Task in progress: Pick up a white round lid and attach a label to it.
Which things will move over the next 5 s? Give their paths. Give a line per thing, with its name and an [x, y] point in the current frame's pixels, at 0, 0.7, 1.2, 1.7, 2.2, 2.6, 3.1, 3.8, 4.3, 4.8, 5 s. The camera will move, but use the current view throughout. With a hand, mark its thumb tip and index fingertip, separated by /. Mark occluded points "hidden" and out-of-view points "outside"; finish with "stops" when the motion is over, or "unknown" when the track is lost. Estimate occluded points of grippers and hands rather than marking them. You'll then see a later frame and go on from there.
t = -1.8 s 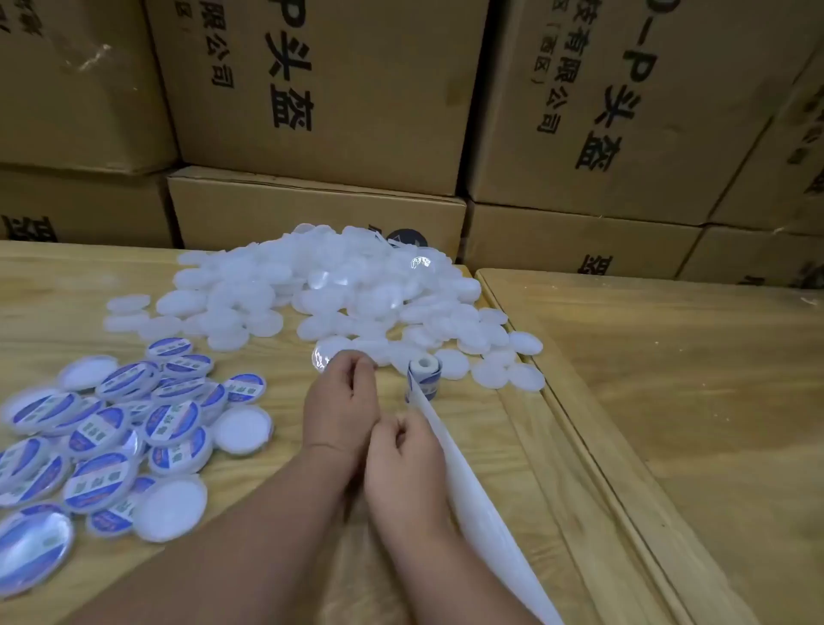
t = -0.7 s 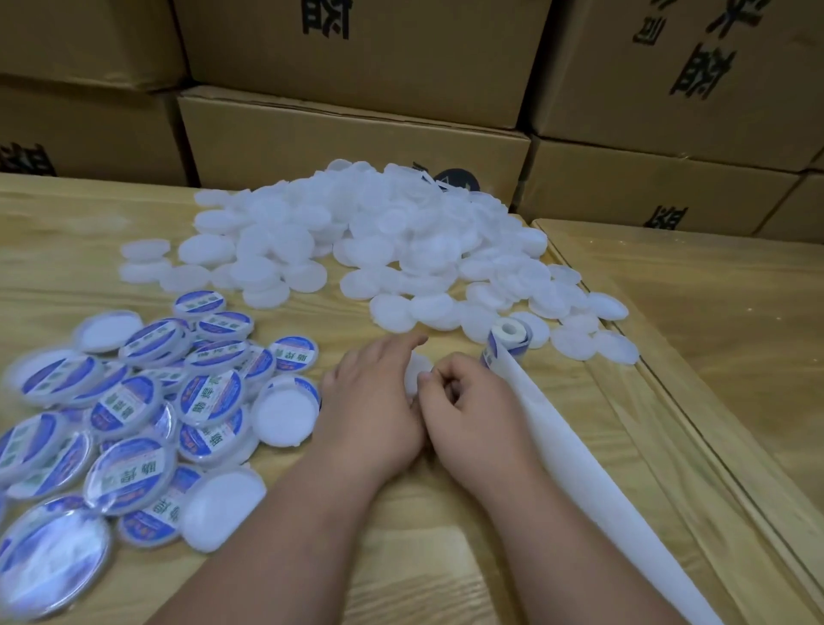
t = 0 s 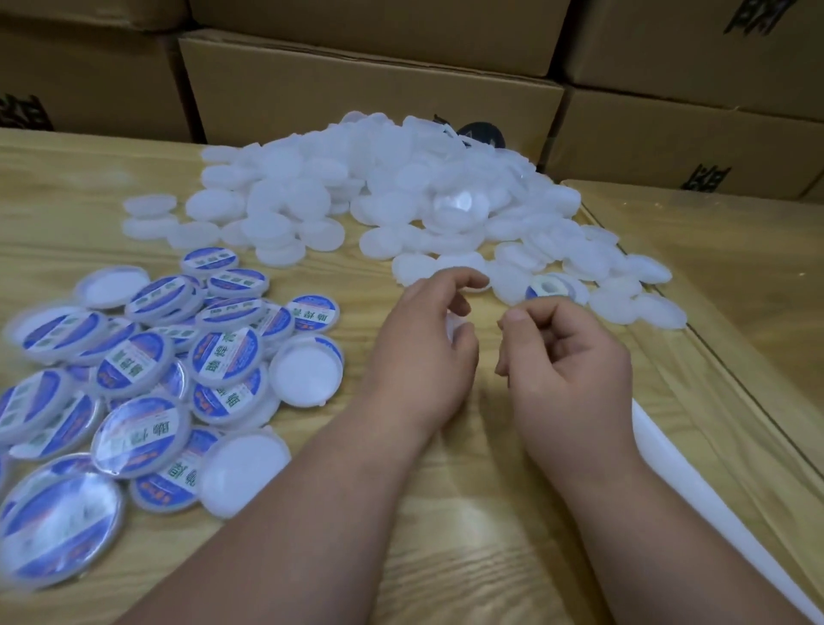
label roll with white backing strip: [550, 289] [546, 296] [547, 292] [533, 289] [547, 280] [545, 288] [549, 284] [531, 280] [526, 309] [542, 284] [531, 285]
white round lid: [455, 327] [474, 337] [462, 327] [469, 340] [490, 371] [474, 340] [463, 330] [423, 303] [432, 326] [454, 302] [452, 310]
round blue and white label: hidden hidden hidden hidden hidden [507, 334] [497, 324] [483, 310] [513, 279] [503, 280] [478, 305]
left hand: [462, 328]/[486, 282] [481, 336]/[502, 294] [477, 321]/[497, 296] [488, 347]/[507, 312] [513, 386]/[523, 382] [510, 358]/[516, 333] [491, 332]/[504, 310] [454, 302]/[477, 277] [423, 276]/[457, 271] [438, 269]/[470, 264] [433, 286]/[475, 275]
right hand: [512, 314]/[500, 334] [518, 333]/[531, 359] [526, 325]/[535, 348] [524, 292]/[487, 326] [525, 303]/[517, 335] [520, 354]/[508, 360] [525, 362]/[505, 330] [514, 312]/[517, 298] [529, 298]/[534, 299] [523, 295]/[550, 271] [502, 314]/[521, 281]

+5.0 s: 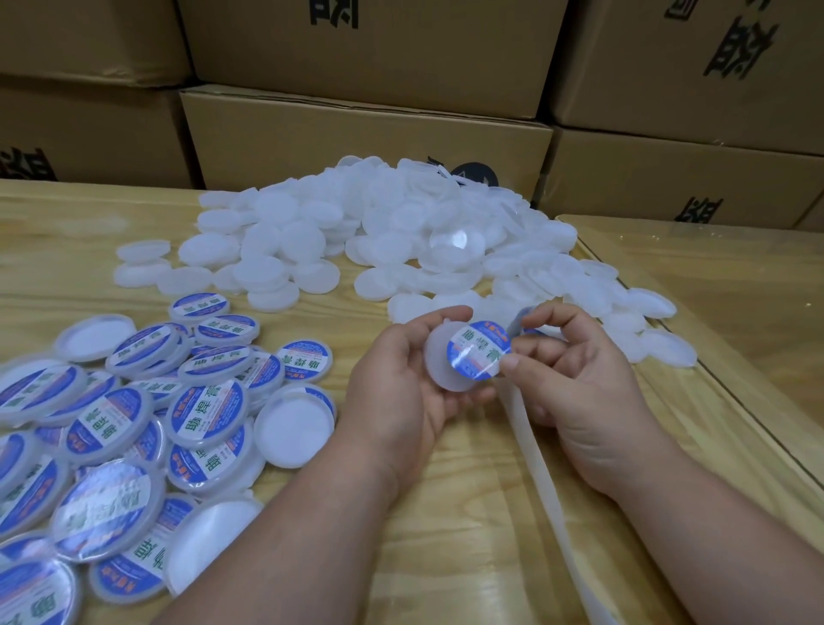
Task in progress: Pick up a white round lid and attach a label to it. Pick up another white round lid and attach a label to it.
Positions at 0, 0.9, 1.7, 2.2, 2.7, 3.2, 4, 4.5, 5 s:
label roll with white backing strip: [533, 327] [530, 336] [528, 327] [531, 324] [525, 327] [541, 326] [547, 328] [551, 324] [552, 324]
white round lid: [451, 356] [462, 356] [426, 335] [401, 293] [281, 339] [298, 326] stops
white round lid: hidden hidden hidden hidden hidden hidden [490, 314] [486, 300] [474, 402]
round blue and white label: [478, 350] [473, 358] [426, 333] [401, 293] [281, 339] [298, 325] stops
left hand: [430, 330]/[473, 319] [467, 324]/[482, 315] [445, 307]/[437, 294] [422, 307]/[432, 308] [291, 299]/[318, 284] [474, 371]/[477, 315] [487, 322]/[493, 278] [479, 307]/[490, 255] [483, 401]/[498, 365]
right hand: [504, 361]/[522, 324] [486, 364]/[502, 329] [534, 346]/[525, 344] [534, 348]/[524, 344] [537, 348]/[527, 344] [545, 339]/[532, 364] [508, 343]/[527, 384] [533, 364]/[532, 382] [524, 369]/[520, 382]

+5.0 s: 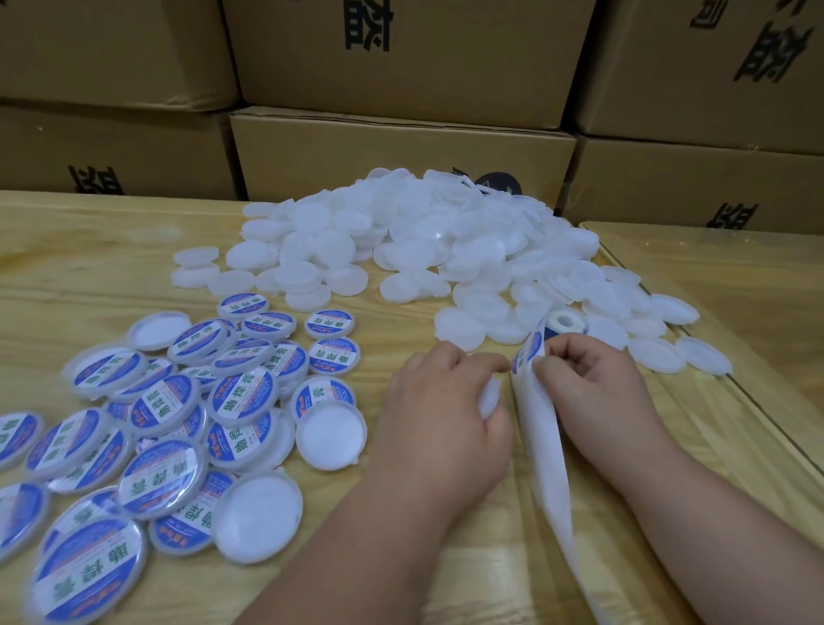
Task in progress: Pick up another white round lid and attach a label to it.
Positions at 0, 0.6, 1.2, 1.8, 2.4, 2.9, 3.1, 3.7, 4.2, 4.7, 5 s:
label roll with white backing strip: [564, 325] [563, 324] [558, 323] [555, 320] [554, 311] [539, 328] [541, 322] [541, 322] [546, 310] stops
white round lid: [488, 396] [484, 336] [475, 354] [477, 355] [443, 336] [439, 335] [435, 334] [433, 331] [453, 343] [469, 343] [476, 345]
round blue and white label: hidden hidden hidden hidden [489, 350] [492, 344] [487, 348] [487, 343] [510, 327] [483, 348] [484, 348]
left hand: [496, 394]/[511, 362] [488, 332]/[496, 330] [523, 354]/[510, 315] [510, 356]/[512, 333] [461, 347]/[483, 328] [454, 342]/[482, 328] [454, 339]/[482, 325] [456, 338]/[482, 324] [436, 312]/[457, 309] [462, 335]/[491, 313] [474, 353]/[500, 322]
right hand: [537, 367]/[532, 379] [543, 369]/[540, 383] [514, 365]/[507, 354] [504, 371]/[503, 368] [559, 382]/[541, 342] [522, 357]/[520, 336] [514, 361]/[512, 342] [510, 363]/[506, 344] [528, 342]/[539, 318] [501, 358]/[519, 323] [508, 356]/[518, 326]

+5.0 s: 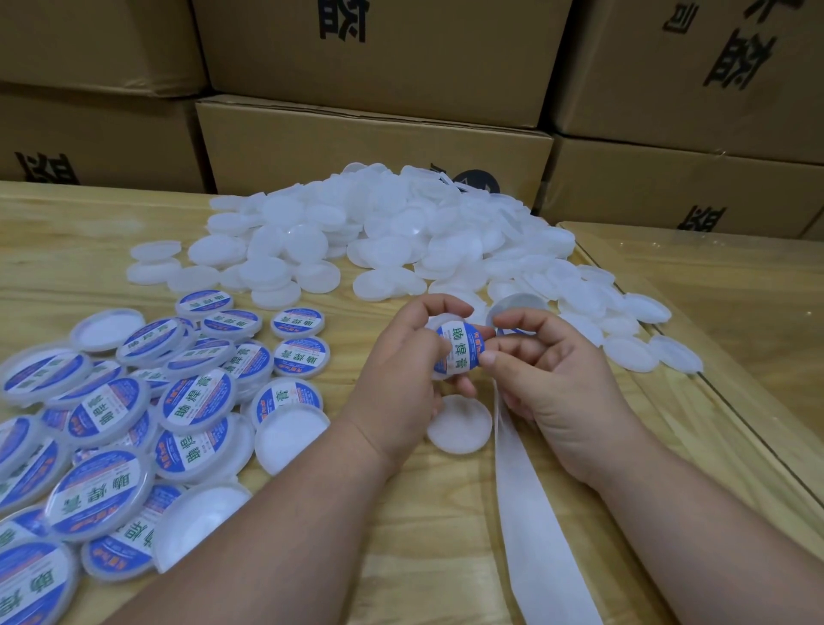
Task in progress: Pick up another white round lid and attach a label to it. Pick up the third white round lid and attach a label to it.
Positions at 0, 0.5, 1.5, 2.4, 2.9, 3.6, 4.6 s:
white round lid: [447, 344] [450, 346] [401, 312] [291, 319] [323, 316] stops
white round lid: [458, 425] [458, 425] [458, 425] [458, 425] [465, 422] [451, 354] [442, 356]
round blue and white label: [456, 348] [458, 349] [402, 313] [291, 319] [323, 315] stops
left hand: [447, 352]/[474, 320] [462, 322]/[478, 318] [372, 275]/[419, 282] [282, 289]/[340, 289] [509, 463]/[494, 363] [515, 360]/[485, 348] [490, 361]/[493, 336]
right hand: [483, 356]/[493, 325] [480, 356]/[490, 327] [506, 342]/[506, 340] [498, 345]/[496, 351] [491, 328]/[502, 361] [504, 363]/[485, 329] [493, 348]/[517, 325]

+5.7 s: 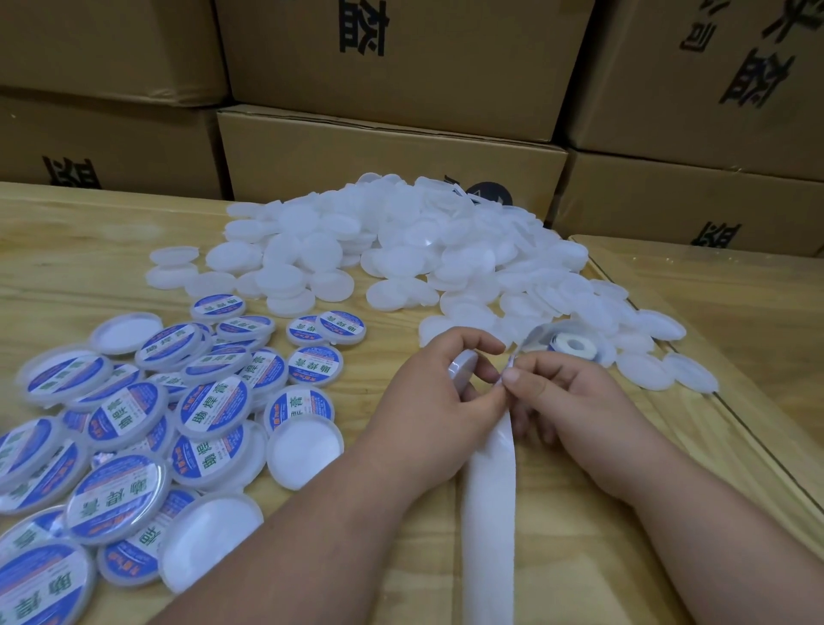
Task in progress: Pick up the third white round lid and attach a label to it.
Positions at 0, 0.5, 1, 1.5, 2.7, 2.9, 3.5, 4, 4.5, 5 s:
label roll with white backing strip: [572, 345] [574, 345] [558, 356] [557, 379] hidden hidden hidden hidden [551, 337] [551, 339]
white round lid: [461, 370] [455, 368] [410, 343] [414, 344] [445, 356] [458, 360] [466, 364] [452, 352] [429, 331] [386, 311]
round blue and white label: hidden hidden [469, 346] [476, 349] [481, 370] [470, 371] [469, 370] [452, 353] [430, 331] [386, 311]
left hand: [515, 377]/[509, 349] [489, 367]/[501, 344] [439, 354]/[457, 330] [446, 352]/[466, 332] [435, 347]/[470, 325] [446, 375]/[487, 336] [454, 374]/[502, 337] [465, 378]/[481, 325] [418, 290]/[475, 326] [414, 308]/[433, 303]
right hand: [503, 370]/[504, 401] [512, 379]/[521, 403] [522, 372]/[538, 360] [509, 369]/[504, 356] [512, 373]/[514, 335] [498, 370]/[505, 341] [495, 370]/[506, 339] [508, 364]/[508, 336] [552, 359]/[544, 348] [552, 360]/[549, 348]

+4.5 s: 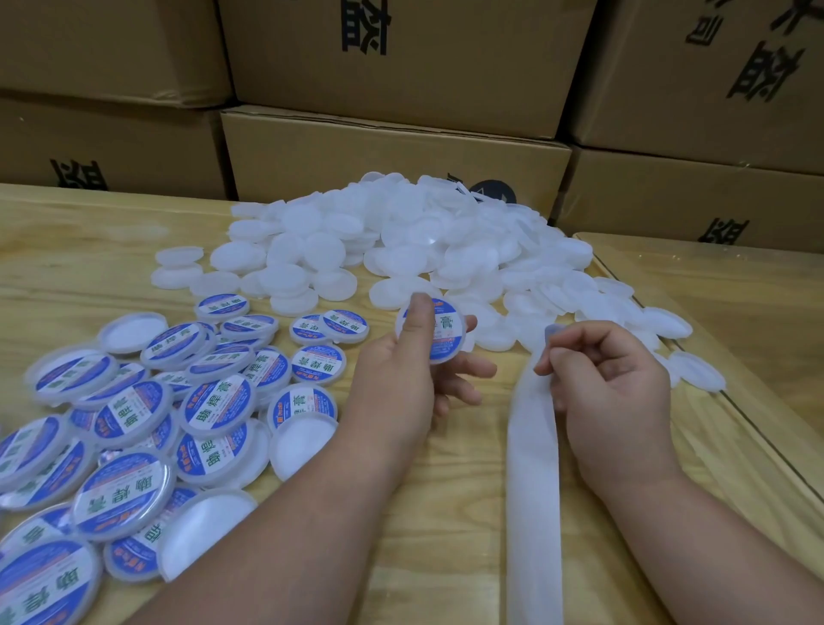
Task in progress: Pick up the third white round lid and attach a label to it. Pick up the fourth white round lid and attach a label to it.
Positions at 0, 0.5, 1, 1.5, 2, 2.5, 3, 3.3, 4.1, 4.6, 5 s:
label roll with white backing strip: [555, 335] [555, 337] [555, 337] [555, 338] [551, 335] [563, 340] [567, 343] [568, 346] [564, 348] [562, 346] [541, 337]
white round lid: [431, 330] [389, 310] [304, 323] [286, 346] stops
white round lid: hidden [446, 339] [446, 339] [446, 339] [475, 367] [481, 385] [483, 372] [464, 357] [471, 371] [465, 363] [428, 344]
round blue and white label: [433, 330] [389, 310] [304, 322] [286, 345] stops
round blue and white label: hidden hidden hidden hidden hidden hidden hidden [516, 354] [505, 364] [498, 370] [468, 366]
left hand: [420, 289]/[477, 324] [417, 307]/[435, 301] [300, 307]/[352, 287] [456, 337]/[464, 305] [483, 385]/[488, 334] [488, 389]/[490, 351] [494, 374]/[506, 360] [485, 359]/[489, 342] [518, 377]/[522, 357] [496, 359]/[506, 342] [452, 344]/[471, 331]
right hand: [555, 357]/[548, 346] [555, 358]/[552, 347] [559, 355]/[551, 347] [559, 354]/[548, 341] [549, 355]/[538, 354] [523, 355]/[526, 369] [517, 370]/[540, 333] [516, 397]/[507, 349] [513, 392]/[500, 381] [530, 408]/[495, 377] [515, 382]/[518, 352]

